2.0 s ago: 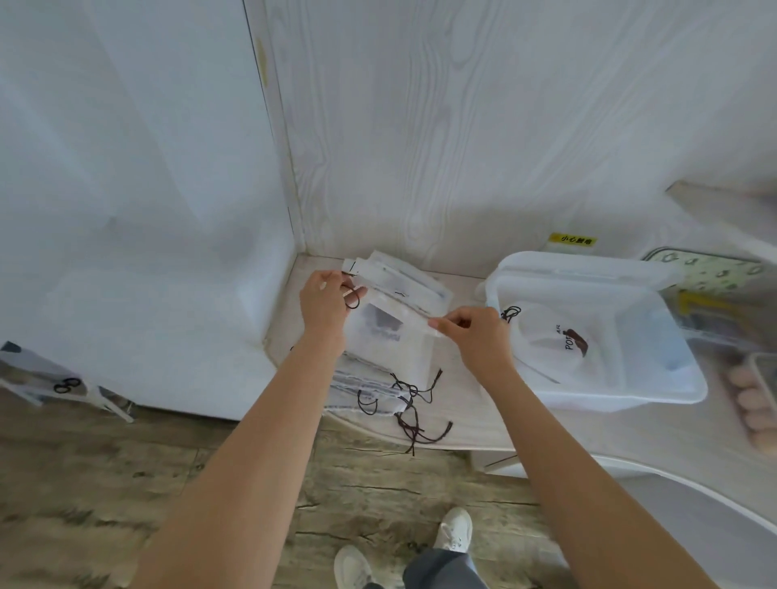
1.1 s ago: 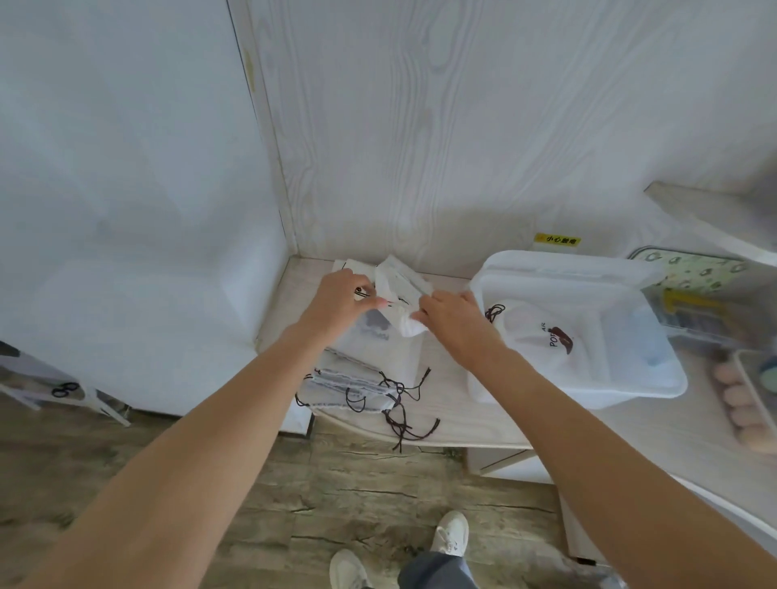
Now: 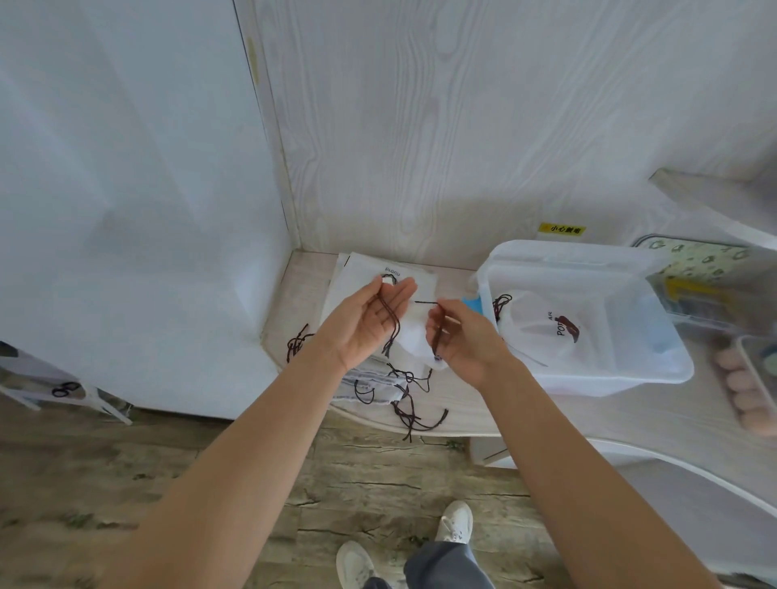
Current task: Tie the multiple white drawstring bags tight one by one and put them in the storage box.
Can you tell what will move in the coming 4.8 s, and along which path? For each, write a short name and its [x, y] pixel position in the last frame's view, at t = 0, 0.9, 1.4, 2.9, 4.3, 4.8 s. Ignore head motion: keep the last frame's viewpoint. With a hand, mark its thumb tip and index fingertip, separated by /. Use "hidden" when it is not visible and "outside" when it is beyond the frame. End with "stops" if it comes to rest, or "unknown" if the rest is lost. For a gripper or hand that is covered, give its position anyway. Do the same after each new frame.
white drawstring bag with bear print: [416, 334] [405, 328] [398, 333] [409, 328] [402, 340] [398, 332]
left hand: [387, 279]/[397, 288] [410, 286]/[425, 303] [378, 296]/[400, 286] [371, 298]/[367, 311] [392, 279]/[397, 279] [370, 287]/[376, 275]
right hand: [434, 300]/[436, 306] [407, 335]/[406, 335] [409, 328]/[407, 326] [421, 263]/[417, 267] [398, 295]/[408, 288] [400, 297]/[409, 283]

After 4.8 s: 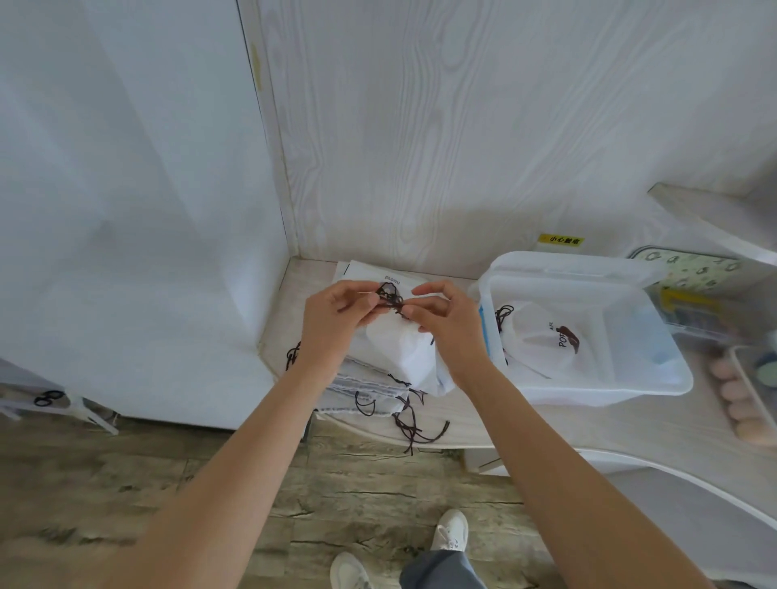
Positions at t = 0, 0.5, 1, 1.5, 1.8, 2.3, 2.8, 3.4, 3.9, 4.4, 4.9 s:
white drawstring bag with bear print: [403, 345] [403, 353] [405, 354] [394, 354] [391, 355] [406, 349] [411, 352] [417, 303] [561, 275] [563, 323] [552, 340]
left hand: [374, 299]/[381, 287] [399, 313]/[396, 305] [391, 308]/[395, 306] [390, 306]/[396, 323] [391, 310]/[399, 323] [368, 305]/[373, 313] [374, 323]/[376, 310] [469, 237]/[442, 247] [565, 185]/[562, 205] [520, 316]/[511, 278] [523, 325]/[525, 312]
right hand: [404, 309]/[414, 295] [402, 309]/[408, 297] [407, 312]/[414, 302] [401, 326]/[405, 320] [396, 316]/[404, 317] [429, 317]/[433, 321] [440, 324]/[441, 324] [478, 301]/[476, 290] [586, 300]/[591, 269] [618, 330]/[604, 303] [585, 345]/[586, 331]

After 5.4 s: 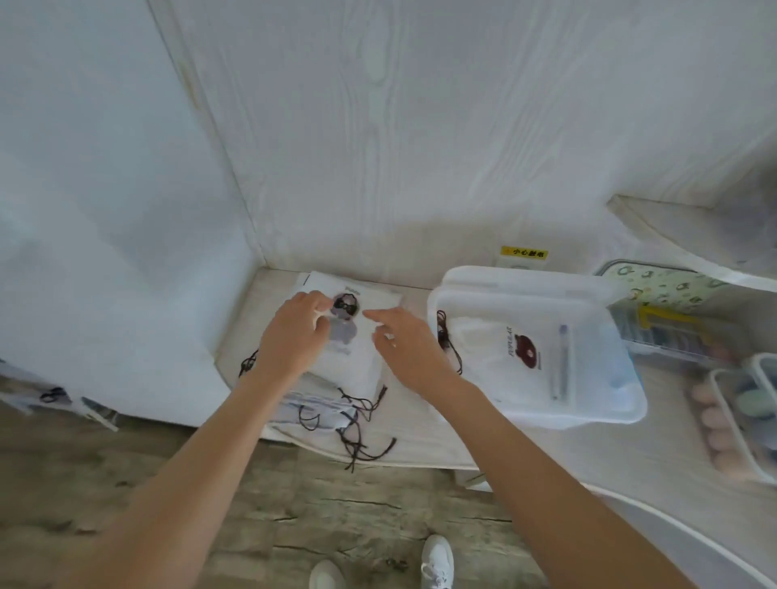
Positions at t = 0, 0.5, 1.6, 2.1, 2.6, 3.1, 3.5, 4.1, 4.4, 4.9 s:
white drawstring bag with bear print: [340, 340] [329, 335] [330, 299] [333, 293] [335, 290] [327, 297] [327, 290] [327, 289] [329, 292] [324, 297]
left hand: [317, 315]/[328, 303] [284, 369]/[304, 352] [281, 285]/[285, 287] [261, 287]/[274, 286] [295, 289]/[303, 303] [311, 299]/[280, 319] [264, 270]/[264, 296] [256, 262]/[251, 279] [279, 278]/[300, 278] [333, 328]/[341, 281]
right hand: [377, 330]/[362, 309] [325, 385]/[330, 364] [380, 303]/[374, 304] [380, 296]/[375, 294] [381, 285]/[375, 285] [382, 286]/[377, 285] [391, 289]/[380, 284] [371, 289]/[366, 284] [366, 303]/[372, 316] [350, 306]/[368, 318]

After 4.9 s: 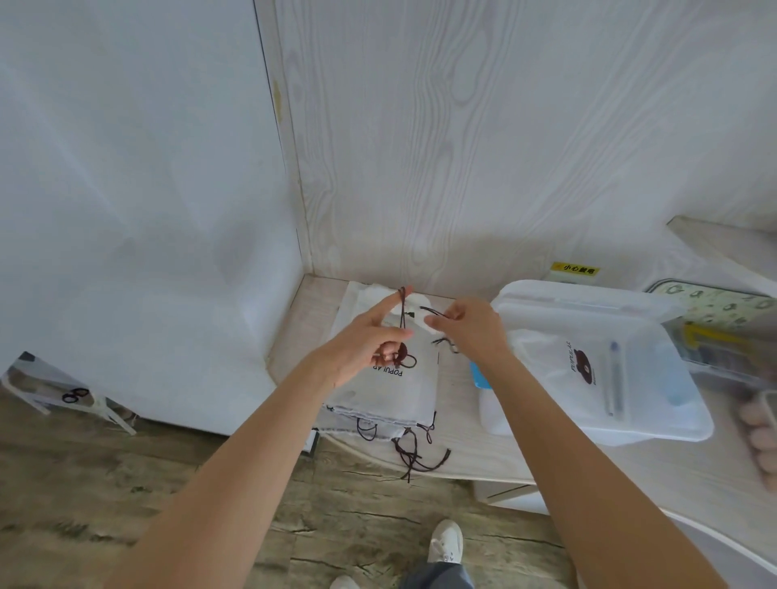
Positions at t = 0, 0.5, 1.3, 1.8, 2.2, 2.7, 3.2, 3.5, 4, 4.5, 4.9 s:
white drawstring bag with bear print: [401, 305] [404, 302] [408, 312] [404, 313] [412, 325] [419, 340] [419, 342] [416, 339] [421, 352] [412, 353] [412, 350]
left hand: [414, 336]/[419, 290] [433, 352]/[425, 277] [421, 302]/[407, 333] [407, 317]/[401, 333] [389, 305]/[392, 310] [382, 307]/[377, 312] [362, 300]/[366, 302] [361, 293]/[349, 310] [393, 326]/[387, 323] [390, 332]/[388, 332] [371, 316]/[365, 323]
right hand: [425, 315]/[445, 327] [420, 313]/[406, 322] [456, 367]/[437, 340] [431, 355]/[423, 349] [439, 318]/[429, 323] [442, 317]/[434, 324] [455, 317]/[446, 323] [450, 318]/[437, 324] [437, 317]/[442, 340] [440, 333]/[435, 334] [442, 332]/[436, 335]

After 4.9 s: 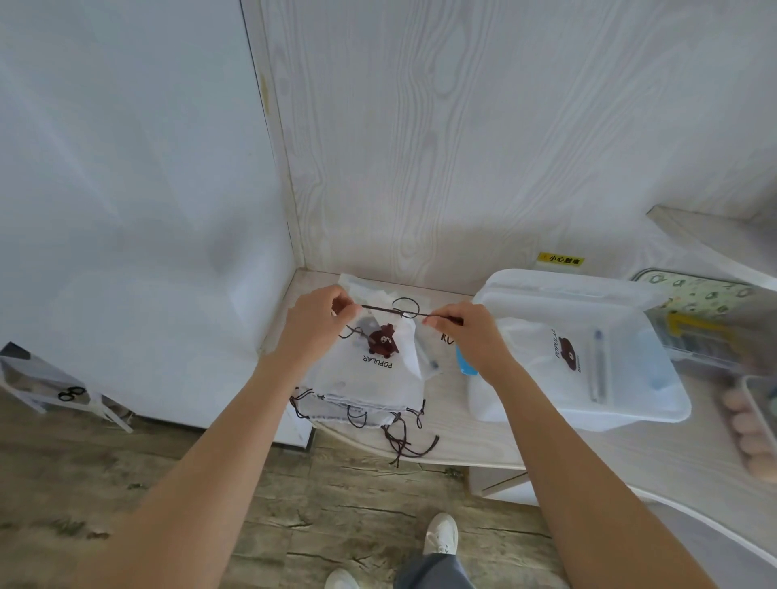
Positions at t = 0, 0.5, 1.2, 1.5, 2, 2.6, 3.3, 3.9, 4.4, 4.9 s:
white drawstring bag with bear print: [398, 336] [402, 331] [405, 342] [405, 339] [402, 344] [390, 346] [388, 352] [381, 356] [382, 358] [390, 360]
left hand: [358, 303]/[352, 310] [336, 294]/[333, 302] [390, 310]/[383, 312] [376, 305]/[374, 311] [380, 327]/[377, 335] [386, 285]/[379, 306] [381, 272]/[383, 278] [378, 307]/[384, 294] [368, 312]/[385, 300] [382, 316]/[387, 317]
right hand: [427, 318]/[421, 322] [438, 305]/[428, 308] [441, 303]/[429, 303] [442, 305]/[432, 303] [410, 288]/[391, 294] [392, 318]/[378, 314] [391, 315]/[379, 319] [391, 301]/[385, 303] [389, 313]/[394, 297] [394, 319]/[401, 305]

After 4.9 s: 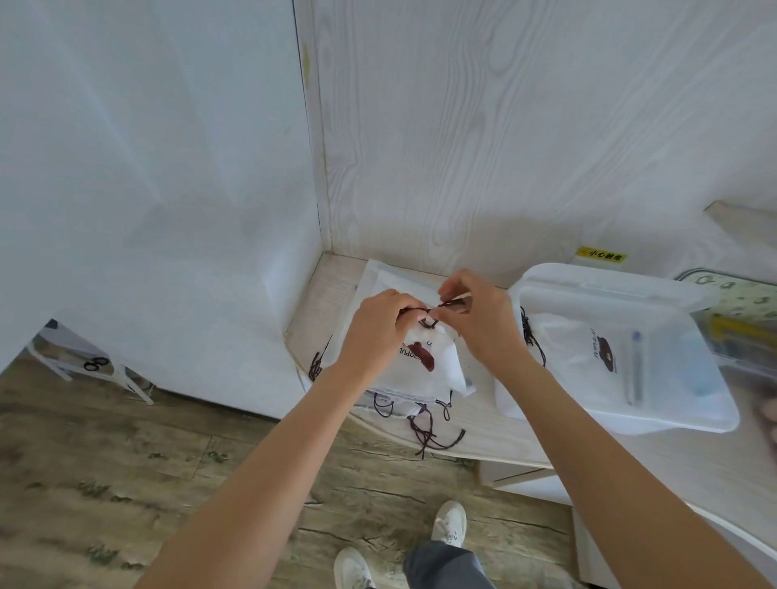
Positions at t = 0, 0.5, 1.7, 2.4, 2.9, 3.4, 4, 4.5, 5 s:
white drawstring bag with bear print: [426, 352] [420, 352] [418, 357] [543, 289] [621, 327] [591, 357] [581, 358] stops
white drawstring bag with bear print: [398, 370] [398, 370] [398, 370] [398, 370] [398, 370] [398, 370] [398, 370] [398, 370] [401, 349]
left hand: [419, 307]/[424, 308] [421, 303]/[428, 306] [418, 325]/[429, 294] [505, 175]/[502, 202] [558, 304]/[537, 302] [543, 335]/[542, 318] [552, 323]/[542, 309] [389, 336]/[388, 324] [374, 350]/[370, 332]
right hand: [432, 310]/[440, 296] [420, 315]/[428, 314] [451, 303]/[448, 309] [596, 290]/[576, 290] [689, 350]/[664, 310] [649, 376]/[635, 352] [623, 357]/[615, 332] [430, 349]/[421, 322] [424, 354]/[424, 351]

